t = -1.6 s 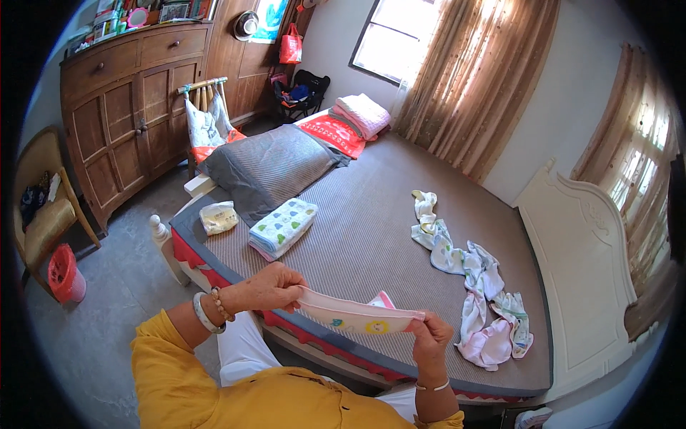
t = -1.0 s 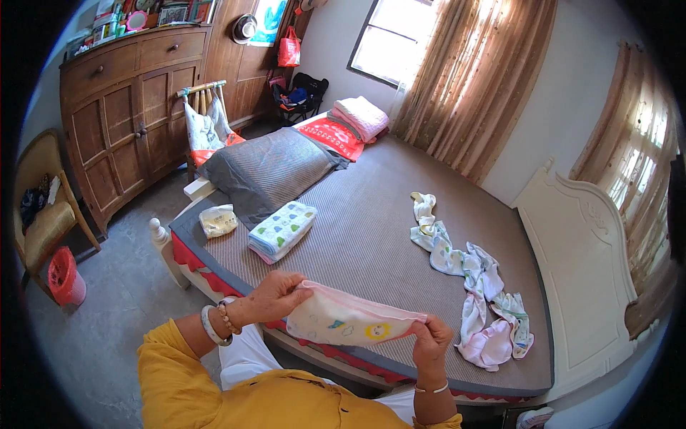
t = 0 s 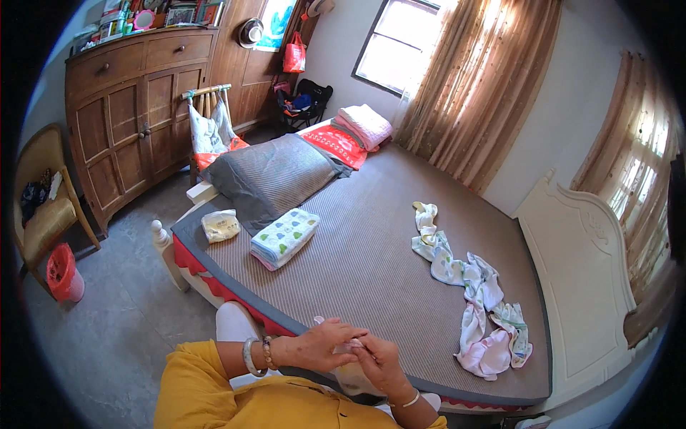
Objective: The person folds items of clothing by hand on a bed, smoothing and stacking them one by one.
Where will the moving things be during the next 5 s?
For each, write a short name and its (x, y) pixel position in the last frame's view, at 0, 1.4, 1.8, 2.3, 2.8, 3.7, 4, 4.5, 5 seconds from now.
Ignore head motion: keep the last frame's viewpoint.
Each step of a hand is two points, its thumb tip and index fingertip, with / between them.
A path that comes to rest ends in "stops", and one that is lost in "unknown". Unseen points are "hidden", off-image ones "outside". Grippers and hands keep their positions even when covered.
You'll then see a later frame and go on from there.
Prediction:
pink-trimmed cartoon print cloth: (353, 371) (335, 303) (331, 306) (324, 310) (327, 305) (323, 306) (325, 310) (348, 310) (343, 350)
left hand: (354, 361)/(366, 334) (330, 258)/(334, 254) (330, 262)/(333, 260) (330, 269)/(335, 263) (318, 258)/(322, 257) (318, 261)/(322, 259) (313, 264)/(317, 262) (308, 266)/(312, 264) (323, 298)/(324, 303)
right hand: (353, 349)/(354, 341) (373, 336)/(377, 318) (367, 337)/(370, 324) (356, 345)/(360, 339) (370, 332)/(369, 331) (361, 334)/(364, 331) (369, 333)/(369, 332) (414, 332)/(418, 324) (408, 344)/(407, 339)

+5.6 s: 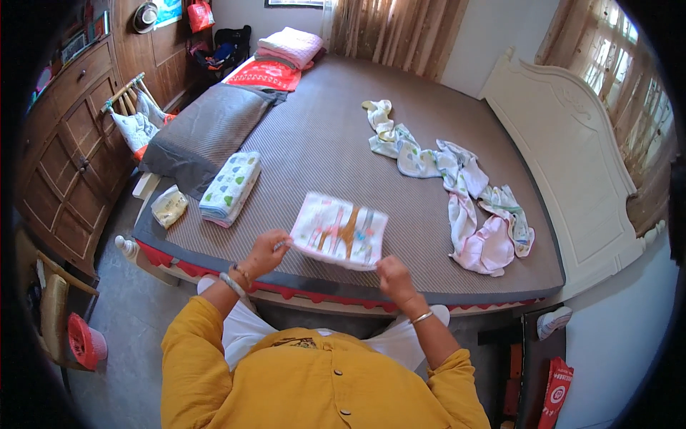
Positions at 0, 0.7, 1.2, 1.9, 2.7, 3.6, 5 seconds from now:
pink-trimmed cartoon print cloth: (339, 232) (336, 255) (337, 254) (335, 252) (337, 253) (338, 254) (243, 130)
left hand: (289, 244)/(291, 239) (296, 235)/(296, 235) (301, 233)/(296, 232) (297, 241)/(292, 230) (300, 238)/(297, 220) (306, 246)/(294, 242) (222, 131)/(233, 125)
right hand: (380, 269)/(378, 265) (380, 250)/(377, 250) (377, 243)/(379, 241) (375, 252)/(383, 244) (374, 255)/(383, 244) (392, 262)/(397, 255) (393, 268)/(396, 260)

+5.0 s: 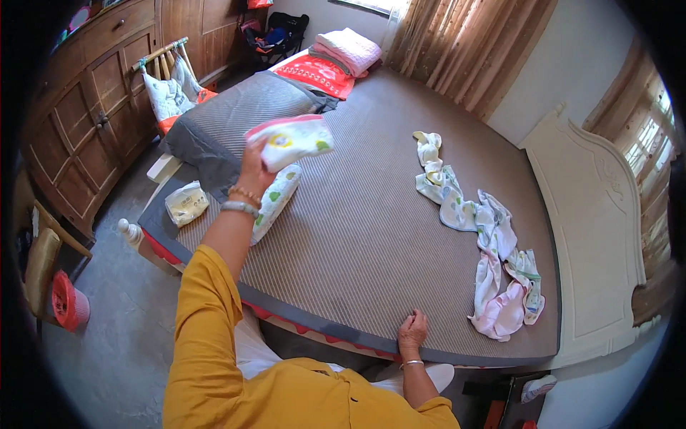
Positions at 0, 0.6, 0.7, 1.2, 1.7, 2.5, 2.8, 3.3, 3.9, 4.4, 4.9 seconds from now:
pink-trimmed cartoon print cloth: (292, 140) (263, 189) (263, 189) (264, 192) stops
yellow-trimmed cream cloth: (429, 150) (429, 150) (429, 150) (429, 150) (429, 150) (429, 150) (428, 155) (439, 176) (359, 262) stops
white cloth with green and blue prints: (452, 203) (452, 203) (452, 203) (452, 203) (452, 203) (452, 203) (451, 205) (471, 223) (464, 222) stops
left hand: (265, 134)/(278, 129) (240, 193)/(249, 188) (241, 195)/(248, 191) (238, 216)/(239, 209) (290, 259)/(285, 242) (307, 274)/(294, 249) (307, 281)/(293, 255) (311, 278)/(297, 252) (319, 267)/(307, 245) (331, 290)/(321, 259) (326, 304)/(338, 281)
right hand: (411, 317)/(416, 310) (410, 317)/(415, 309) (410, 317)/(415, 309) (408, 315)/(413, 307) (401, 313)/(408, 306) (418, 203)/(426, 189) (427, 187)/(433, 183) (465, 221)/(462, 221) (369, 312)/(364, 305) (367, 314)/(364, 305) (364, 316)/(362, 303)

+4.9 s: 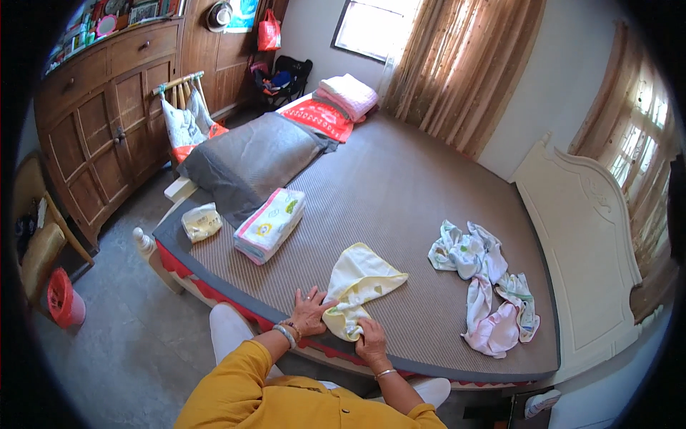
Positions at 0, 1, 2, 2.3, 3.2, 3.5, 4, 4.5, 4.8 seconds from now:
yellow-trimmed cream cloth: (359, 286) (356, 286) (321, 325) (322, 333) (321, 342) (316, 338) (332, 357) (348, 365) (356, 366)
left hand: (326, 323)/(338, 302) (334, 321)/(336, 296) (328, 344)/(337, 330) (336, 366)/(345, 347) (331, 356)/(334, 350) (341, 360)/(348, 354) (346, 365)/(350, 355) (326, 351)/(332, 347) (307, 334)/(312, 330)
right hand: (361, 334)/(360, 321) (324, 329)/(334, 305) (333, 364)/(323, 358) (347, 357)/(342, 349) (377, 355)/(376, 347) (369, 360)/(361, 349) (393, 366)/(389, 359) (433, 364)/(429, 356) (450, 361)/(445, 355)

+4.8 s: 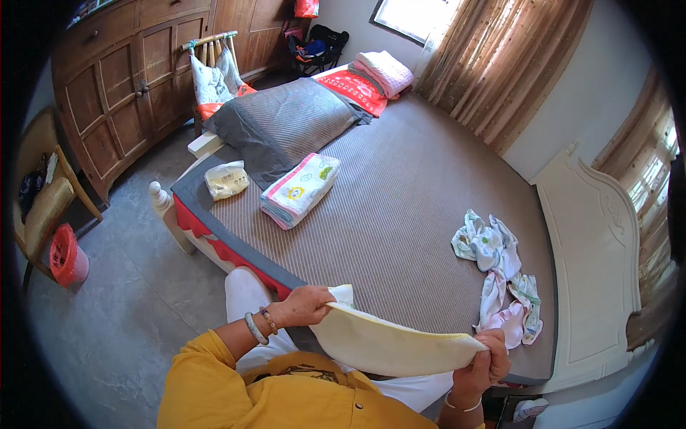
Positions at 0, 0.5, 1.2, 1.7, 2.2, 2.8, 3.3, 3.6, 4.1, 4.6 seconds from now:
yellow-trimmed cream cloth: (386, 345) (355, 297) (378, 302) (369, 303) (371, 256) (385, 282) (361, 324) (378, 314) (382, 268) (377, 267)
left hand: (329, 307)/(334, 304) (309, 241)/(314, 238) (310, 264)/(311, 256) (291, 243)/(288, 240) (303, 164)/(301, 162) (302, 253)/(305, 252) (298, 239)/(301, 236) (311, 238)/(313, 237) (347, 242)/(348, 225) (305, 267)/(304, 250)
right hand: (483, 347)/(476, 342) (440, 331)/(445, 317) (480, 311)/(475, 312) (462, 317)/(462, 316) (449, 303)/(441, 300) (454, 330)/(451, 329) (465, 341)/(465, 339) (471, 340)/(472, 339) (441, 297)/(443, 289) (422, 332)/(426, 324)

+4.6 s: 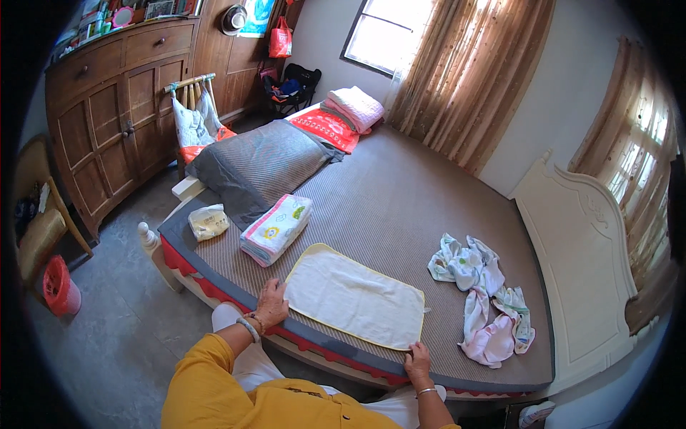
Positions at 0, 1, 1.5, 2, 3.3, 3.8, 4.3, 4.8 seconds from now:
right hand: (408, 355)/(411, 347) (408, 352)/(415, 348) (413, 349)/(416, 350) (416, 343)/(418, 344) (412, 341)/(421, 346) (403, 339)/(411, 340) (407, 334)/(405, 330) (408, 342)/(406, 340)

